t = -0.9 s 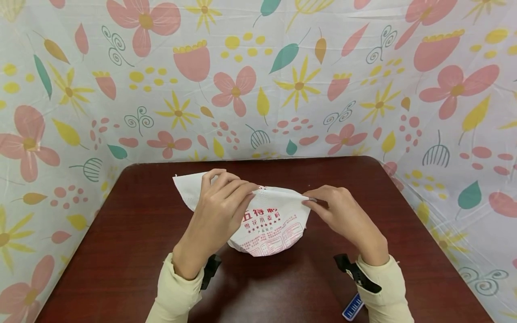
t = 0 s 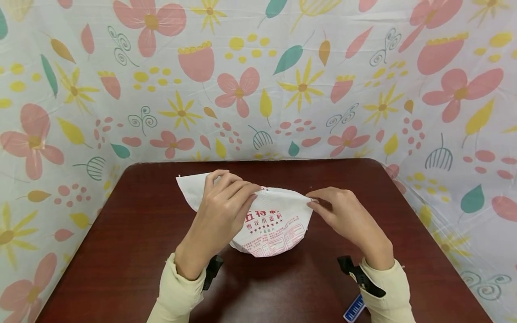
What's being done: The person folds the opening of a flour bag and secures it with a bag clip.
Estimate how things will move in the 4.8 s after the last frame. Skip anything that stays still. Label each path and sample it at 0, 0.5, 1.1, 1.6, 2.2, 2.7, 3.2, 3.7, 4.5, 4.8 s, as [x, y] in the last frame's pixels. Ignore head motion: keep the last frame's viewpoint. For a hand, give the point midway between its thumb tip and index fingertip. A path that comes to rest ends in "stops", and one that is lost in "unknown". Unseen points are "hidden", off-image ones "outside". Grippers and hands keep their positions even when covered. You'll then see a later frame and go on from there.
blue piano-pattern bag clip: [356, 308] [356, 308] [356, 308] [356, 308] [356, 308] [356, 308] [356, 308] [359, 301] [353, 294] [345, 290]
right hand: [315, 202] [325, 204] [327, 212] [330, 223] [343, 249] [357, 271] [366, 284] [360, 294] [365, 294] [363, 286]

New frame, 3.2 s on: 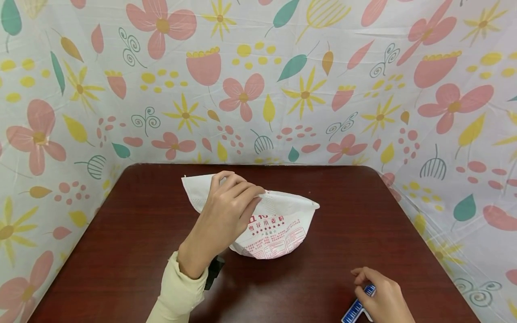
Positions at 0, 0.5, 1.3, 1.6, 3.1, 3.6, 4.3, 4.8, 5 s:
blue piano-pattern bag clip: [359, 306] [361, 302] [354, 295] [347, 290] [350, 277] [346, 272] [343, 267] [338, 261] [335, 260]
right hand: [365, 287] [358, 297] [363, 298] [361, 289] [360, 280] [358, 275] [354, 270] [349, 266] [349, 265]

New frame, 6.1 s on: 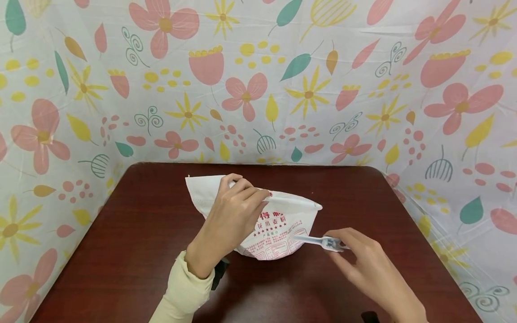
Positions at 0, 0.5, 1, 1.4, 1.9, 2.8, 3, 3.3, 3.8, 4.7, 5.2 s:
blue piano-pattern bag clip: [320, 241] [312, 221] [305, 209] [301, 207] [294, 205] [294, 203] [290, 204] [290, 205] [299, 201] [316, 192] [314, 197]
right hand: [334, 247] [326, 226] [319, 213] [315, 210] [307, 208] [305, 208] [300, 208] [302, 209] [315, 207] [331, 200] [331, 206]

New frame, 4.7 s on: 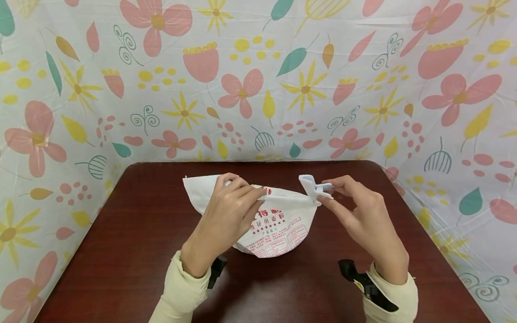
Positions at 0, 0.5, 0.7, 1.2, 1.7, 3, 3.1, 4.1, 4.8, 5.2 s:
blue piano-pattern bag clip: [314, 188] [312, 193] [313, 195] [309, 198] [301, 195] [290, 200] stops
right hand: [330, 196] [329, 202] [329, 205] [324, 206] [320, 201] [315, 204] [314, 203] [311, 204] [305, 204] [304, 204]

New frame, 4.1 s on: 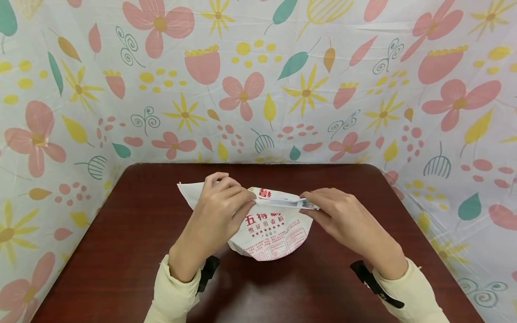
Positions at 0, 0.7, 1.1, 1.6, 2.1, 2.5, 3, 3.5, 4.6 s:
blue piano-pattern bag clip: [289, 203] [286, 204] [287, 203] [286, 204] [286, 204] [286, 205] [286, 205] [287, 212] [285, 236]
left hand: [263, 203] [267, 203] [266, 203] [265, 202] [266, 203] [266, 204] [267, 204] [267, 209] [266, 222]
right hand: [311, 207] [305, 207] [304, 207] [302, 207] [300, 210] [301, 209] [300, 208] [306, 216] [300, 244]

